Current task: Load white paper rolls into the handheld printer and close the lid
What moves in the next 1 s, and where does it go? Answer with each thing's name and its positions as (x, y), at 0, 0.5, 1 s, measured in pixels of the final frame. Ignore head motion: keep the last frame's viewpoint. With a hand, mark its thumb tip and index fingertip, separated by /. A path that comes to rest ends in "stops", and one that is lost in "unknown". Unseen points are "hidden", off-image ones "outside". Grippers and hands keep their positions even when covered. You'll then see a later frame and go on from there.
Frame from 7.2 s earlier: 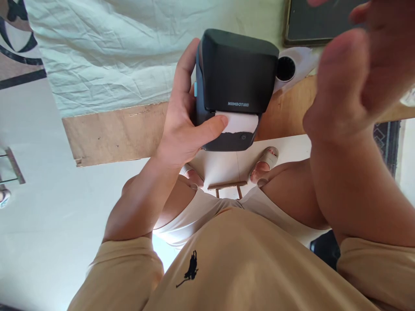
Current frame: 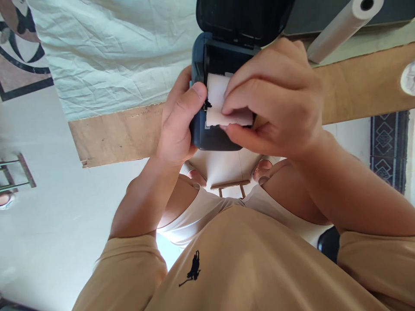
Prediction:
white paper roll with wide black core: (226, 97) (232, 99) (234, 119)
left hand: (203, 86)/(211, 73) (224, 121)/(211, 42) (223, 122)/(210, 49)
right hand: (232, 125)/(231, 106) (273, 68)/outside unknown

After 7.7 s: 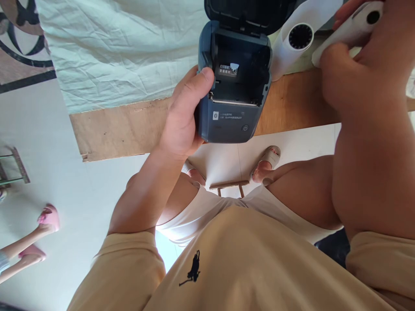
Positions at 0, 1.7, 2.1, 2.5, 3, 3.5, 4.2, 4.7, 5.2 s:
dark handheld label printer: (235, 83) (235, 83) (236, 82) (232, 87) (235, 85) (236, 85) (236, 85) (240, 86) (243, 85)
white paper roll with narrow core: (348, 33) (348, 31) (313, 43) (252, 65) (248, 84) (241, 84) (237, 91) (244, 100) (242, 118)
left hand: (194, 46)/(224, 84) (206, 56)/(223, 81) (202, 54)/(226, 81) (220, 82)/(227, 76) (223, 80)/(226, 85) (226, 79)/(227, 83) (237, 101)/(227, 78) (237, 119)/(223, 30) (233, 125)/(229, 35)

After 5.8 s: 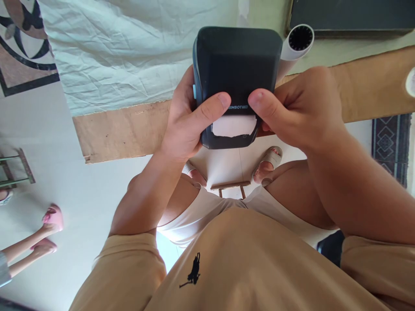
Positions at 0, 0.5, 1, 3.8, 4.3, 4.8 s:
white paper roll with narrow core: (234, 125) (233, 123) (233, 121) (229, 118) (230, 119) (235, 91)
left hand: (226, 98)/(226, 73) (223, 91)/(222, 70) (220, 94)/(222, 73) (183, 61)/(216, 67) (180, 50)/(236, 54) unknown
right hand: (251, 95)/(266, 126) (251, 94)/(271, 128) (249, 96)/(271, 126) (249, 96)/(274, 122) (249, 109)/(272, 130) (273, 71)/(251, 64)

